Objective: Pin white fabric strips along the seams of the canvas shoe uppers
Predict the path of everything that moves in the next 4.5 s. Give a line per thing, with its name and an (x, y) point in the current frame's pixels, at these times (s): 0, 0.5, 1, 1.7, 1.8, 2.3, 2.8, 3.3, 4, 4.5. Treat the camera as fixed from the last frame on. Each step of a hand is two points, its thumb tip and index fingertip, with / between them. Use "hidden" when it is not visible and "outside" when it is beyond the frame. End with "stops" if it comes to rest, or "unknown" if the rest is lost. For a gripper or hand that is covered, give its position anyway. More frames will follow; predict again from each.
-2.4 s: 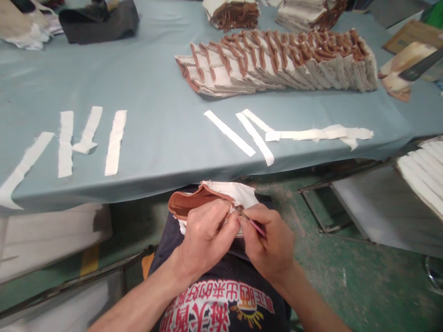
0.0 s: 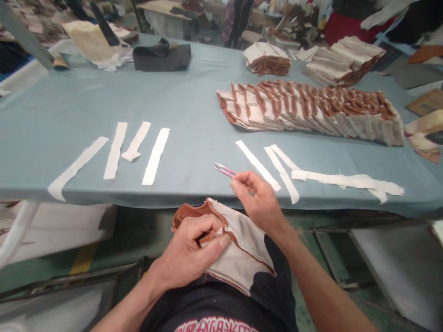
canvas shoe upper with brown lining: (230, 247) (252, 267) (265, 283) (283, 294) (281, 292) (265, 281) (258, 277) (255, 274) (247, 283) (251, 274)
left hand: (225, 234)/(213, 251) (252, 254)/(239, 274) (270, 259)/(264, 276) (289, 266)/(268, 281) (284, 265)/(266, 279) (269, 257)/(259, 273) (258, 255)/(249, 274) (241, 247)/(235, 254) (256, 267)/(239, 276) (251, 254)/(233, 268)
right hand: (234, 182)/(233, 186) (261, 247)/(263, 255) (270, 251)/(273, 258) (287, 261)/(283, 266) (291, 264)/(283, 269) (281, 256)/(279, 269) (274, 252)/(277, 261) (264, 236)/(267, 247) (255, 265)/(263, 268) (250, 258)/(257, 259)

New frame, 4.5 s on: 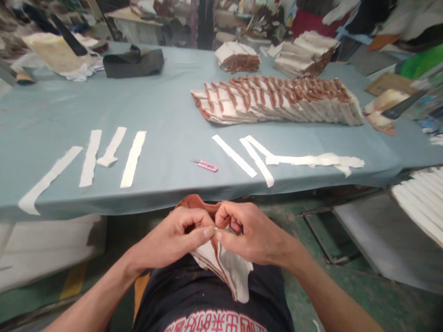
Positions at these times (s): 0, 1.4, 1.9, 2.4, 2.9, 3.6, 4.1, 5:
canvas shoe upper with brown lining: (217, 247) (195, 202) (193, 201) (214, 211) (233, 238) (228, 241) (219, 236) (221, 237)
white fabric strip: (235, 156) (222, 146) (222, 149) (232, 200) (249, 232) (240, 225) (232, 222) (229, 226)
left hand: (215, 229)/(203, 246) (206, 211)/(200, 216) (201, 207)/(194, 219) (216, 195)/(215, 214) (243, 213)/(237, 234) (238, 211)/(228, 234) (229, 210)/(226, 230) (226, 218)/(221, 231)
right hand: (218, 235)/(223, 234) (219, 138)/(220, 142) (215, 143)/(222, 142) (229, 191)/(229, 189) (248, 227)/(253, 237) (243, 221)/(245, 228) (235, 218)/(238, 226) (233, 223)/(231, 228)

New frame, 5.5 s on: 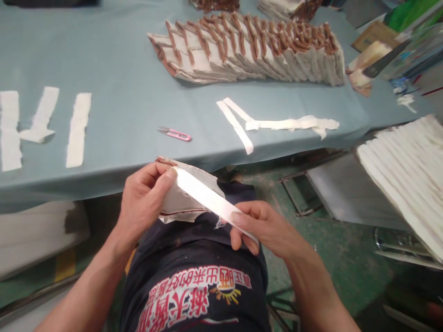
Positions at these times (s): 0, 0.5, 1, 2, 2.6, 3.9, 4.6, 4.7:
canvas shoe upper with brown lining: (181, 196) (184, 198) (179, 195) (204, 217) (186, 215) (209, 217) (198, 209) (196, 209)
white fabric strip: (208, 197) (216, 206) (208, 210) (196, 230) (203, 226) (210, 223) (205, 235) (204, 238)
left hand: (176, 172)/(173, 186) (167, 167)/(166, 181) (164, 173)/(163, 189) (194, 206)/(183, 223) (196, 209)/(189, 226) (201, 212)/(212, 209) (204, 224)/(196, 229) (206, 227)/(200, 229)
right hand: (229, 215)/(231, 236) (256, 238)/(232, 248) (236, 230)/(228, 242) (201, 202)/(213, 211) (214, 204)/(215, 211) (215, 206)/(221, 212) (223, 221)/(224, 231) (224, 222)/(223, 232)

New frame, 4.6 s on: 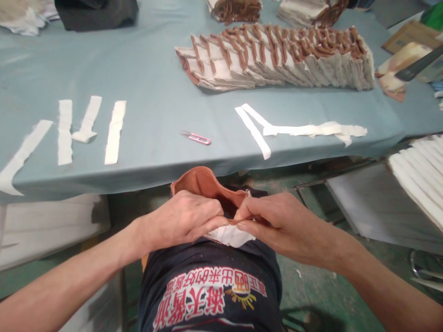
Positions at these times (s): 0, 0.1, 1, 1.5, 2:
canvas shoe upper with brown lining: (219, 207) (217, 208) (229, 226) (212, 210) (203, 211)
white fabric strip: (226, 233) (224, 236) (230, 242) (223, 216) (220, 210)
left hand: (226, 222)/(216, 226) (229, 225)/(220, 227) (246, 214)/(213, 230) (223, 185)/(201, 210) (213, 186)/(193, 211)
right hand: (243, 222)/(244, 231) (244, 222)/(244, 232) (237, 210)/(245, 217) (234, 192)/(236, 192) (220, 214)/(226, 221)

